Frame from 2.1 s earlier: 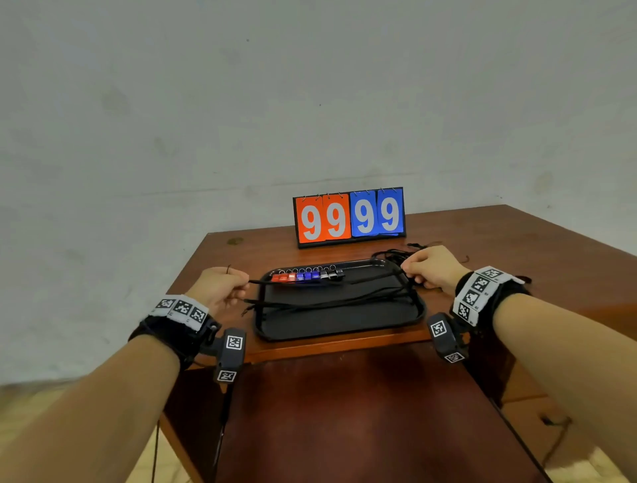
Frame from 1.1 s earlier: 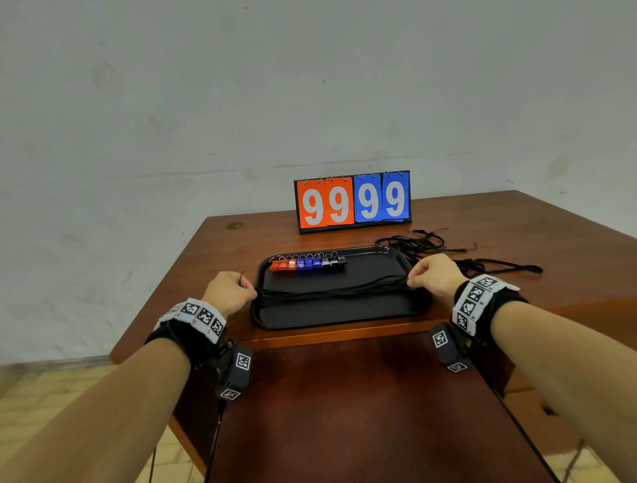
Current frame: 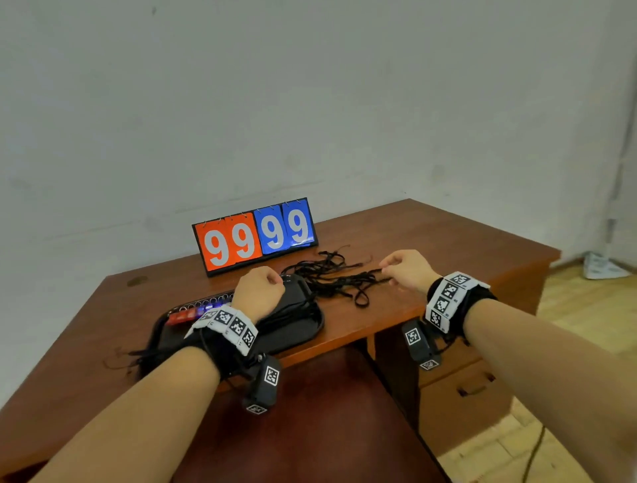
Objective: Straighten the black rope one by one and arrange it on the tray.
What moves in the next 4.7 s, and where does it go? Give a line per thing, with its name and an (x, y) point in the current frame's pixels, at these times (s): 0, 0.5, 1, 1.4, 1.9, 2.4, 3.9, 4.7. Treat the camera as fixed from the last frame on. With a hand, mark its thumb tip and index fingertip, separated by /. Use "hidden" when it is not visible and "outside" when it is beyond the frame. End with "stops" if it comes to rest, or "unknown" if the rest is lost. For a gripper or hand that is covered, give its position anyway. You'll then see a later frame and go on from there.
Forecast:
black rope: (356, 283) (356, 283) (370, 274) (377, 264) (381, 260) (380, 263) (351, 269) (351, 243)
left hand: (279, 284)/(283, 283) (339, 281)/(344, 282) (352, 276)/(356, 277) (353, 267)/(359, 267) (378, 249)/(374, 243) (368, 240)/(366, 242) (286, 231)/(288, 230) (258, 232)/(259, 232)
right hand: (385, 270)/(381, 269) (403, 274)/(395, 272) (384, 283)/(378, 279) (388, 250)/(384, 251) (376, 239)/(371, 239) (371, 242)/(367, 233) (390, 253)/(385, 256) (428, 262)/(425, 259)

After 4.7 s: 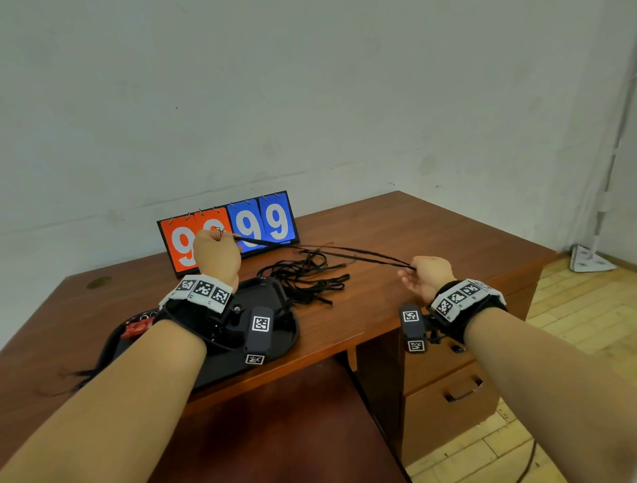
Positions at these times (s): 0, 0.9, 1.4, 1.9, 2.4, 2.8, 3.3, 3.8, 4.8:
black rope: (323, 251) (286, 277) (276, 308) (150, 307) (160, 325) (187, 345) (196, 343) (191, 349) hidden
left hand: (222, 234)/(223, 233) (262, 234)/(264, 240) (215, 263)/(219, 265) (53, 312)/(60, 313) (42, 347)/(49, 354) (75, 362)/(78, 367) (85, 368)/(86, 374) (82, 371)/(75, 370) (294, 283)/(298, 279)
right hand: (414, 266)/(410, 261) (273, 248)/(266, 243) (217, 272)/(221, 277) (177, 300)/(177, 299) (243, 301)/(242, 303) (276, 299)/(275, 305) (288, 307)/(288, 311) (280, 312)/(282, 312) (366, 271)/(356, 260)

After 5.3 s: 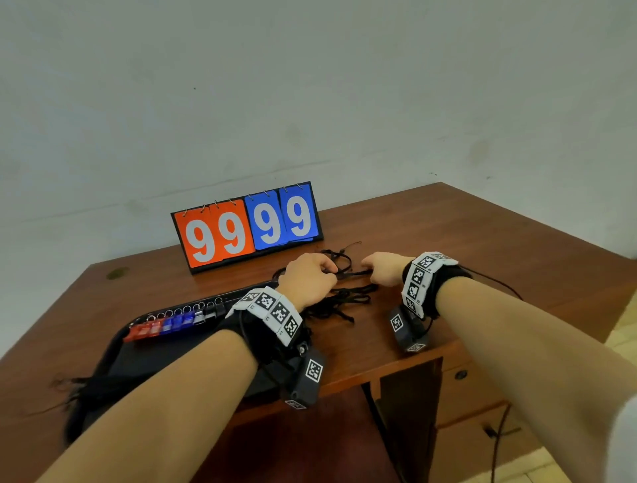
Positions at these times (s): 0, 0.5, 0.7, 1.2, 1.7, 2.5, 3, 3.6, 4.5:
black rope: (344, 273) (346, 285) (345, 261) (338, 273) (318, 279) (230, 269) (164, 317) (176, 367) (177, 374)
left hand: (336, 277)/(343, 273) (331, 279)/(339, 275) (327, 270)/(335, 266) (347, 255)/(337, 252) (301, 263)/(312, 266) (142, 272)/(146, 268) (51, 335)/(57, 335) (59, 382)/(63, 384) (65, 391)/(67, 396)
right hand: (377, 275)/(363, 264) (371, 286)/(367, 283) (365, 270)/(366, 270) (338, 254)/(335, 256) (312, 242)/(305, 235) (273, 259)/(271, 269) (275, 287)/(270, 290) (293, 316)/(289, 321) (292, 326)/(290, 325)

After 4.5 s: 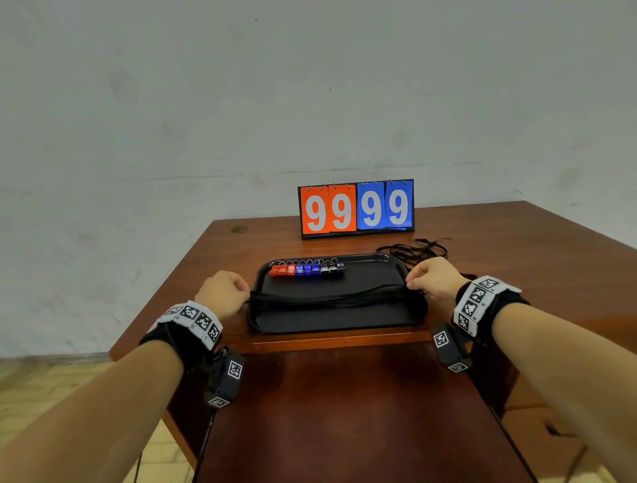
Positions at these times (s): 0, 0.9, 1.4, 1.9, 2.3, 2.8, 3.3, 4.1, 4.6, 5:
black rope: hidden hidden (431, 243) (431, 243) (431, 243) (440, 248) (451, 252) (491, 237) (513, 239) (494, 249)
left hand: (245, 293)/(249, 296) (349, 257)/(351, 257) (403, 237)/(405, 237) (406, 233)/(409, 232) (410, 236)/(412, 235) (413, 241)/(417, 240) (424, 240)/(428, 240) (466, 235)/(469, 234) (498, 223)/(489, 208) (479, 236)/(474, 227)
right hand: (408, 284)/(408, 283) (452, 259)/(446, 253) (461, 239)/(444, 236) (449, 242)/(431, 243) (461, 251)/(448, 250) (462, 258)/(473, 259) (484, 263)/(478, 262) (517, 216)/(509, 215) (500, 216)/(493, 212) (459, 217)/(464, 212)

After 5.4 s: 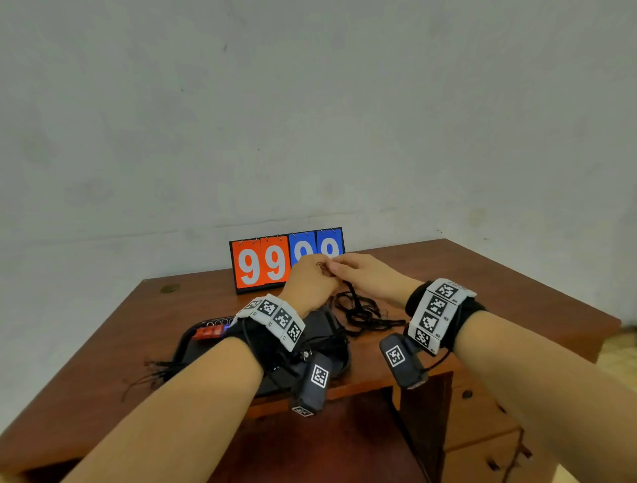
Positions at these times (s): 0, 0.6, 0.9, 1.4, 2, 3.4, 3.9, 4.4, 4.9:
black rope: (355, 302) (291, 297) (271, 294) (261, 302) (245, 350) (248, 362) hidden hidden hidden
black rope: hidden hidden hidden hidden hidden hidden (363, 347) (364, 347) (374, 323)
left hand: (339, 279)/(341, 277) (229, 291)/(230, 286) (202, 293)/(203, 290) (175, 306)/(174, 304) (156, 355)/(156, 355) (165, 362)/(157, 360) (223, 329)/(226, 314) (331, 331)/(338, 330) (364, 329)/(373, 330)
right hand: (328, 263)/(324, 270) (308, 292)/(304, 295) (333, 290)/(330, 290) (350, 293)/(345, 296) (335, 318)/(329, 319) (332, 329)/(333, 333) (376, 317)/(368, 315) (391, 354)/(377, 346) (398, 323)/(397, 328)

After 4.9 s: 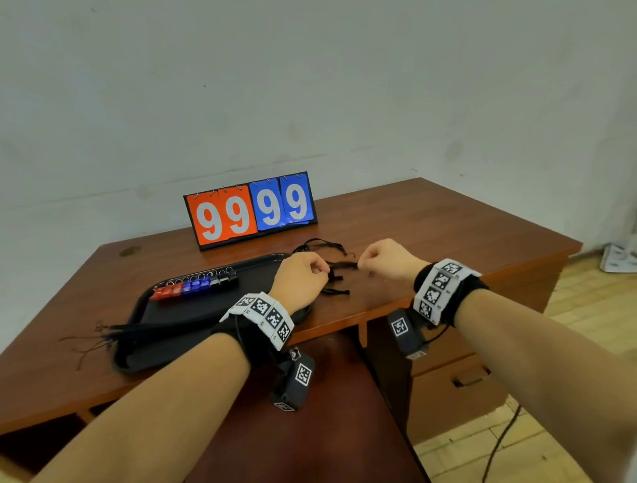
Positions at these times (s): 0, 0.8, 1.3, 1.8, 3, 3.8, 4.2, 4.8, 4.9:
black rope: (336, 267) (354, 260) (343, 276) (279, 241) (206, 309) (203, 320) (202, 320) (226, 313) (226, 313)
left hand: (323, 273)/(332, 273) (356, 266)/(361, 264) (321, 246)/(320, 239) (210, 241)/(207, 237) (102, 316)/(100, 314) (107, 344)/(111, 342) (111, 340)/(112, 337) (160, 304)/(162, 302) (187, 295)/(191, 293)
right hand: (360, 264)/(360, 270) (362, 260)/(364, 263) (321, 240)/(315, 241) (301, 239)/(296, 240) (310, 271)/(305, 270) (306, 290)/(305, 289) (301, 294)/(302, 291) (327, 266)/(322, 269) (334, 266)/(330, 268)

